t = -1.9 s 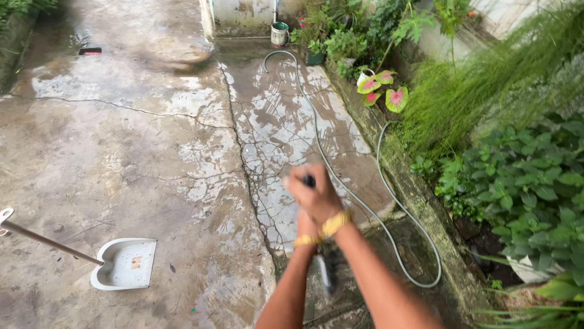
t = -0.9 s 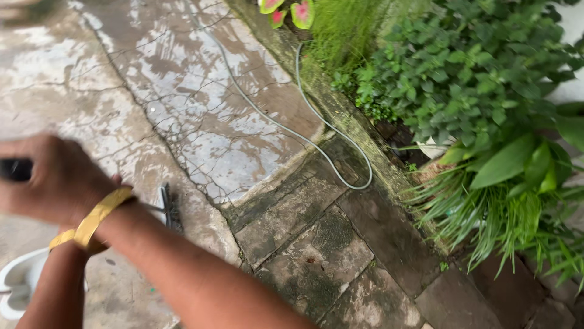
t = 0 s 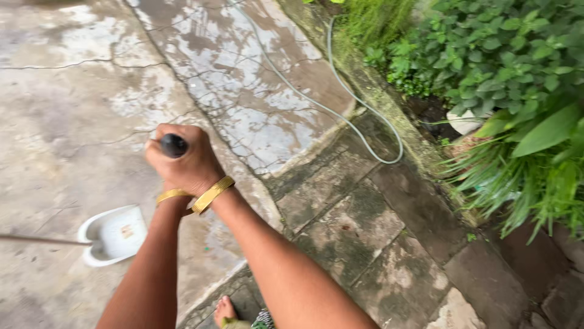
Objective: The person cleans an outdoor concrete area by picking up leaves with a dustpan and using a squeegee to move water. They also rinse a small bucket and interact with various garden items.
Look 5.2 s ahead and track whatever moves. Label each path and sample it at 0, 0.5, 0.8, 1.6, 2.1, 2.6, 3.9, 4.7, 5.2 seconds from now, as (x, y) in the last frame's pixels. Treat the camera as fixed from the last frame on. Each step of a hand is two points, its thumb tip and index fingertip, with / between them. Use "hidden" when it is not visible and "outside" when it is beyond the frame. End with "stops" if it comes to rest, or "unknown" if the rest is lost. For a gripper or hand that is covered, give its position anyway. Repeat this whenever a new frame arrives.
grey broom with black grip: (176, 160) (173, 134) (183, 151) (190, 139) (129, 156) (168, 167) (154, 186) (76, 176) (142, 143)
left hand: (197, 147)/(191, 135) (192, 122)/(202, 115) (203, 129)/(197, 121) (170, 111)/(190, 104) (160, 145)/(159, 143) (174, 140)/(171, 136) (154, 171)/(156, 168) (68, 166)/(72, 163) (129, 165)/(127, 160)
right hand: (149, 144)/(164, 151) (125, 99)/(151, 120) (121, 94)/(152, 116) (132, 116)/(154, 120) (103, 150)/(128, 161) (128, 141)/(147, 144) (136, 215)/(156, 210) (143, 178)/(148, 175) (144, 147)/(149, 144)

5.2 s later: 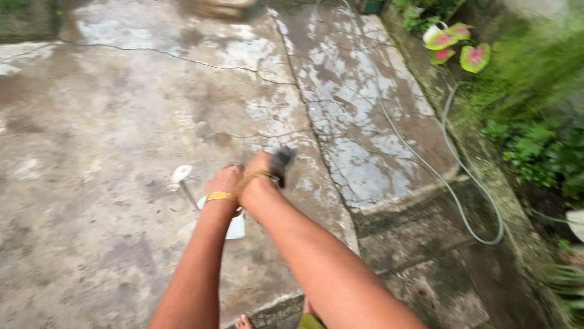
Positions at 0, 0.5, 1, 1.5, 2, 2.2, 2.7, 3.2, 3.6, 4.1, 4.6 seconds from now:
grey broom with black grip: (274, 172) (279, 155) (233, 191) (271, 154) (237, 145) (241, 173) (266, 231) (294, 152) (312, 151) (283, 191) (310, 164)
white long-handled dustpan: (212, 219) (223, 214) (228, 214) (212, 207) (187, 237) (177, 248) (198, 248) stops
left hand: (242, 180)/(240, 175) (229, 191)/(228, 178) (217, 212)/(215, 201) (207, 218)/(203, 206) (187, 249)/(184, 236) (180, 239)/(174, 231) (239, 266)/(224, 239) (238, 223)/(228, 196) (244, 212)/(237, 191) (229, 239)/(224, 215) (240, 223)/(235, 200)
right hand: (274, 176)/(278, 174) (273, 173)/(278, 172) (287, 178)/(291, 176) (268, 178)/(270, 175) (236, 158)/(243, 149) (245, 184)/(243, 172) (266, 257)/(261, 243) (292, 165)/(292, 159) (303, 156)/(304, 151) (287, 196)/(289, 187) (304, 174)/(302, 163)

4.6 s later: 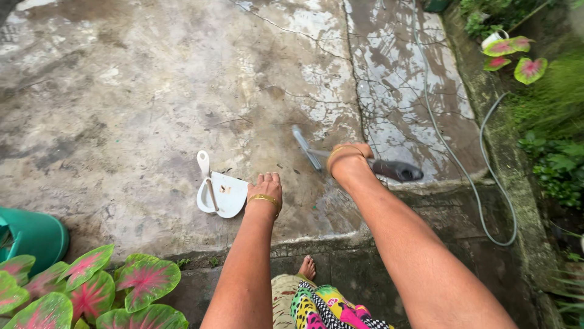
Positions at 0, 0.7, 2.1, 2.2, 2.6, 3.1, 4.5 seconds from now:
grey broom with black grip: (351, 161) (318, 154) (292, 175) (291, 179) (312, 169) (361, 162) (306, 173)
left hand: (272, 195)/(273, 174) (255, 192)/(257, 174) (275, 201)/(270, 172) (276, 207)/(270, 176) (266, 205)/(266, 173) (264, 197)/(270, 169) (250, 196)/(255, 172)
right hand: (344, 169)/(343, 158) (314, 161)/(315, 155) (278, 184)/(286, 179) (282, 194)/(292, 186) (300, 179)/(304, 171) (353, 172)/(358, 163) (305, 184)/(304, 173)

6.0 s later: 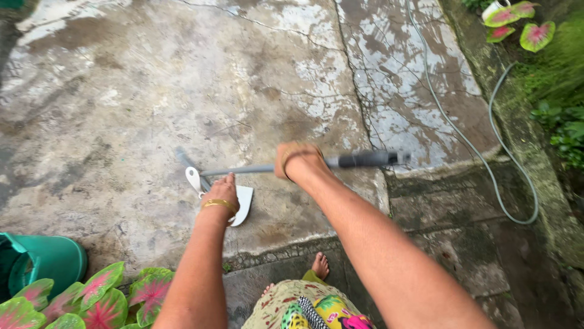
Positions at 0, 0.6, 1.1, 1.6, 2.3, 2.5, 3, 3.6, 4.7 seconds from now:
grey broom with black grip: (292, 166) (283, 164) (242, 164) (248, 158) (259, 150) (265, 152) (270, 138) (237, 175) (297, 221)
white long-handled dustpan: (226, 203) (226, 203) (226, 203) (192, 197) (176, 188) (176, 197) (142, 216) (132, 201) outside
left hand: (229, 194)/(230, 172) (217, 200)/(215, 174) (244, 186)/(239, 172) (196, 212)/(182, 179) (175, 197)/(163, 181) (160, 201)/(146, 176) (162, 205)/(156, 181) (180, 200)/(167, 171) (193, 249)/(194, 217)
right hand: (282, 166)/(288, 162) (282, 168)/(281, 164) (233, 183)/(239, 171) (242, 170)/(245, 161) (250, 164)/(254, 159) (254, 165)/(257, 158) (259, 152)/(263, 147) (211, 189)/(216, 175) (273, 218)/(275, 214)

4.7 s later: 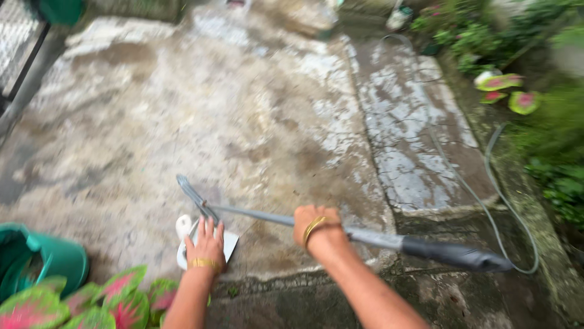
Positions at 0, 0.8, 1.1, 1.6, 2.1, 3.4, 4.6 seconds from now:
grey broom with black grip: (324, 228) (297, 302) (299, 296) (313, 309) outside (453, 300) (455, 297)
left hand: (216, 252)/(220, 223) (301, 298)/(303, 272) (294, 275)/(290, 271) (300, 288)/(292, 278) outside (416, 277)/(407, 269) (408, 277)/(403, 265)
right hand: (305, 224)/(305, 222) outside (308, 288)/(313, 284) (348, 290)/(345, 290) outside outside outside

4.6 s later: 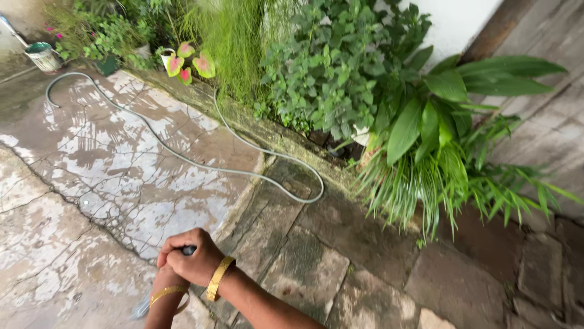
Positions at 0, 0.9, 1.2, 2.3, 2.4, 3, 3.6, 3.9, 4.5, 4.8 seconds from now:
grey broom with black grip: (171, 272) (214, 221) (214, 215) (32, 248) (4, 265) (75, 179) (91, 170) (2, 212) (14, 151) (33, 118)
left hand: (187, 268)/(183, 260) (225, 223)/(219, 226) (228, 220)/(223, 215) (63, 236)/(65, 243) (39, 252)/(39, 257) (112, 170)/(106, 171) (117, 162)/(118, 168) (10, 212)/(3, 212) (35, 149)/(21, 151) (54, 113)/(43, 116)
right hand: (173, 257)/(164, 263) (221, 188)/(215, 197) (223, 179)/(218, 185) outside outside outside/(1, 172) outside/(1, 146) outside outside outside

